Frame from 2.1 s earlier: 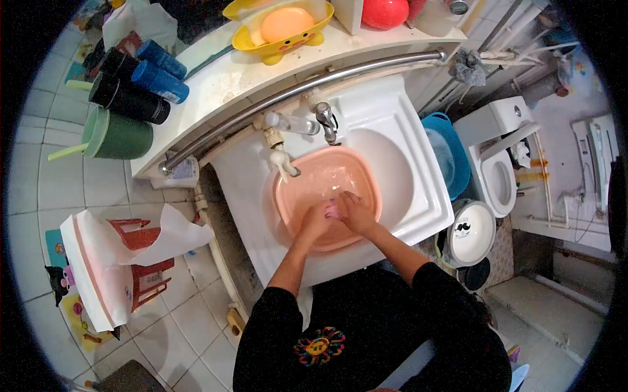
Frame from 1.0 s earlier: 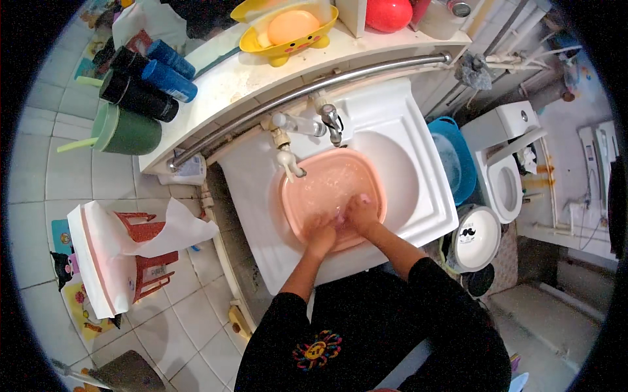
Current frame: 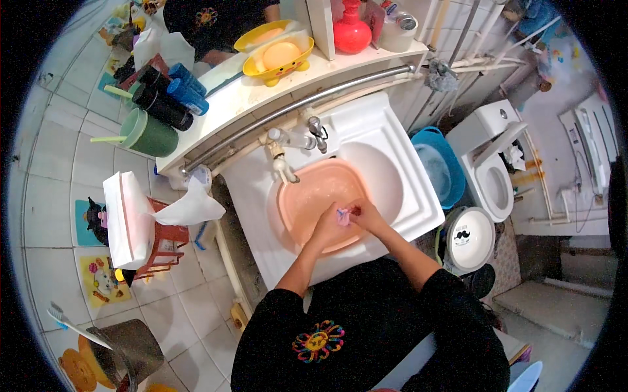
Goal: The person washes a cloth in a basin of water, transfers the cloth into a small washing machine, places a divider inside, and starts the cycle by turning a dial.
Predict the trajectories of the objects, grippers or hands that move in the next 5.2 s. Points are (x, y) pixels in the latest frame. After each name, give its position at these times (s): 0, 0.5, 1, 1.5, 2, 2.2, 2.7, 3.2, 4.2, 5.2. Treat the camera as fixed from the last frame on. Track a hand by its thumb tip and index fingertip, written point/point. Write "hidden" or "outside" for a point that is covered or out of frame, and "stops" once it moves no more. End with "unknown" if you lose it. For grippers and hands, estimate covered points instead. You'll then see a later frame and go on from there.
small pink cloth: (343, 216) (328, 229) (294, 229) (300, 218) (274, 207) (266, 206) (278, 220) (290, 233) (337, 217) (339, 215)
peach plastic basin: (325, 205) (325, 205) (320, 205) (319, 215) (306, 235) (308, 241) (328, 210) (324, 206) stops
left hand: (352, 224)/(344, 211) (333, 231)/(328, 227) (299, 231)/(294, 228) (313, 223)/(305, 216) (291, 211)/(286, 205) (284, 209)/(280, 205) (294, 225)/(282, 217) (295, 230)/(289, 229) (295, 175)/(278, 159) (331, 218)/(335, 210)
right hand: (348, 216)/(346, 212) (343, 229)/(345, 214) (342, 242)/(345, 223) (339, 248)/(334, 243) (326, 248)/(317, 241) (327, 249)/(318, 244) (335, 249)/(322, 242) (340, 249)/(341, 243) (339, 247)/(343, 242) (349, 215)/(347, 200)

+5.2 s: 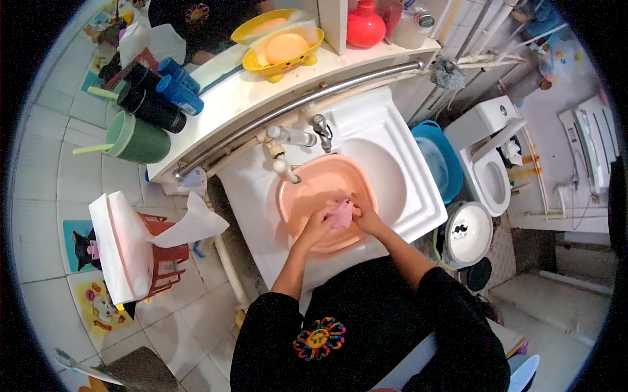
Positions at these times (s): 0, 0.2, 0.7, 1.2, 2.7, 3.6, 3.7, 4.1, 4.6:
small pink cloth: (341, 214) (333, 209) (335, 210) (332, 212) (328, 207) (333, 226) (336, 228) (325, 209) (335, 213)
left hand: (333, 217)/(337, 208) (319, 216)/(321, 207) (322, 212)/(327, 205) (316, 218)/(317, 206) (312, 212)/(311, 204) (328, 226)/(329, 220) (327, 225)/(328, 220) (314, 208)/(314, 198) (307, 183)/(300, 163)
right hand: (350, 213)/(348, 198) (349, 207)/(346, 202) (348, 208)/(349, 197) (348, 209)/(350, 206) (350, 205)/(340, 198) (342, 222)/(344, 218) (342, 219)/(344, 215) (337, 202)/(335, 200) (337, 217)/(339, 216)

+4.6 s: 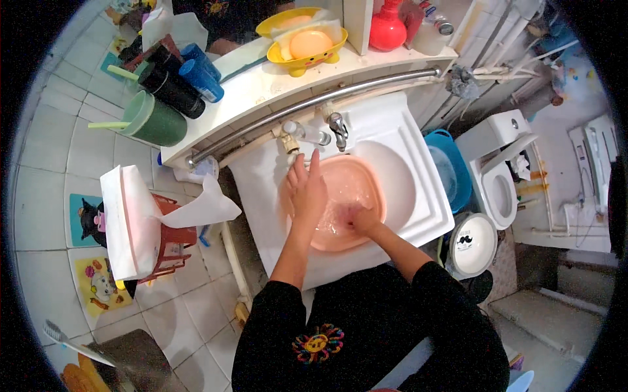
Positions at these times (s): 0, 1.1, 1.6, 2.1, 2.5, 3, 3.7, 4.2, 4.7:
small pink cloth: (345, 213) (353, 205) hidden hidden hidden (439, 233) (500, 344) outside outside
left hand: (322, 179)/(316, 158) (346, 190)/(361, 188) (338, 194)/(353, 197) (337, 201)/(349, 204) (356, 201)/(365, 208) (443, 234)/(441, 225) (511, 334)/(507, 335) (489, 391)/(488, 391) outside
right hand: (348, 217)/(349, 216) (346, 207)/(355, 195) (349, 204)/(349, 198) (346, 213)/(345, 207) (359, 213)/(359, 205) (439, 240)/(441, 235) (502, 352)/(504, 347) outside outside

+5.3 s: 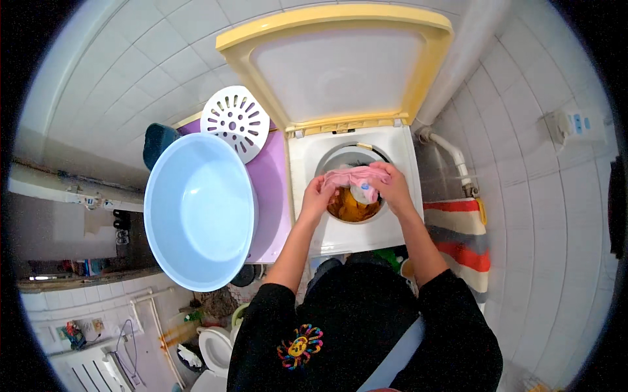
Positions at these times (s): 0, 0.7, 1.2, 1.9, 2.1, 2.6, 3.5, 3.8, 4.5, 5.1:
small pink cloth: (355, 178) (346, 214) (350, 214) hidden hidden hidden hidden hidden hidden hidden
white perforated divider disc: (234, 122) (234, 122) (234, 122) (234, 122) (233, 130) (320, 176) (352, 188) (353, 191) (357, 193) (355, 218)
left hand: (334, 182)/(333, 178) (332, 197)/(332, 185) (330, 196)/(329, 184) (251, 227)/(265, 211) (250, 236)/(264, 221) (296, 211)/(289, 204) (334, 205)/(323, 193) (334, 208)/(333, 196) (328, 200)/(328, 190) (318, 129)/(308, 103)
right hand: (371, 180)/(372, 168) (355, 214)/(349, 196) (352, 209)/(351, 197) (259, 140)/(259, 134) (260, 146)/(262, 136) (370, 157)/(361, 144) (344, 192)/(359, 194) (353, 211)/(351, 182) (353, 213)/(351, 187) (353, 94)/(354, 63)

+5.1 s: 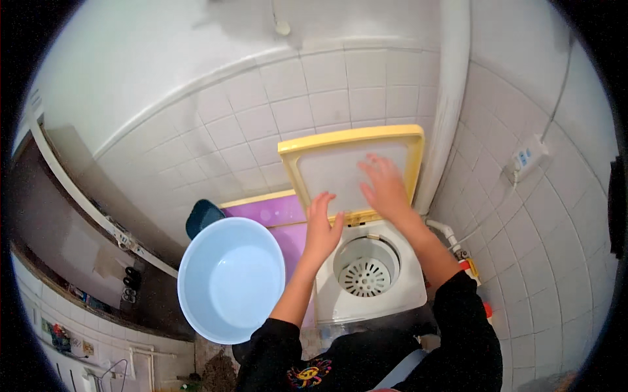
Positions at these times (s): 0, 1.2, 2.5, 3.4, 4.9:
large light blue basin: (232, 280) (232, 280) (236, 282) (221, 367) outside
yellow-edged purple washing machine lid: (353, 173) (366, 263) outside stops
left hand: (338, 215)/(332, 197) (355, 312)/(365, 292) (237, 333)/(230, 328) outside outside
right hand: (360, 191)/(360, 169) (398, 306)/(381, 287) (282, 301)/(282, 297) (283, 362)/(280, 359) outside

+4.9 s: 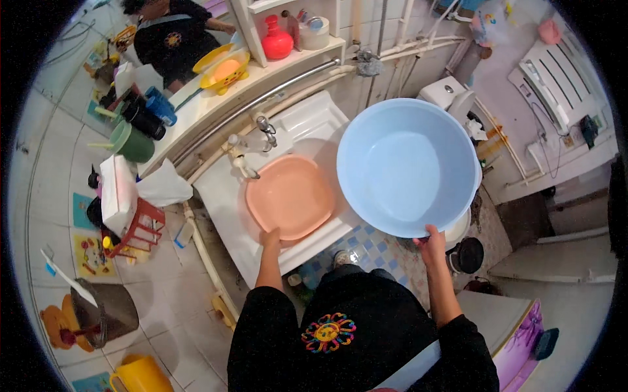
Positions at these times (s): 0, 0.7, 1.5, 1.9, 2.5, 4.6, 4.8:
peach plastic basin: (289, 198) (295, 206) (335, 171) (333, 145) (309, 164) (368, 126) (385, 114)
large light blue basin: (407, 168) (413, 155) (418, 158) (421, 158) (408, 150) (398, 172) (398, 172)
left hand: (278, 227)/(272, 221) (276, 244)/(275, 235) (275, 215)/(268, 188) (279, 185)/(270, 160) (264, 214)/(256, 192) (301, 167)/(298, 134) (316, 156)/(313, 119)
right hand: (429, 226)/(433, 219) (438, 207)/(441, 199) (429, 201)/(431, 189) (427, 203)/(430, 191) (434, 184)/(435, 172) (424, 201)/(424, 190) (423, 201)/(423, 192)

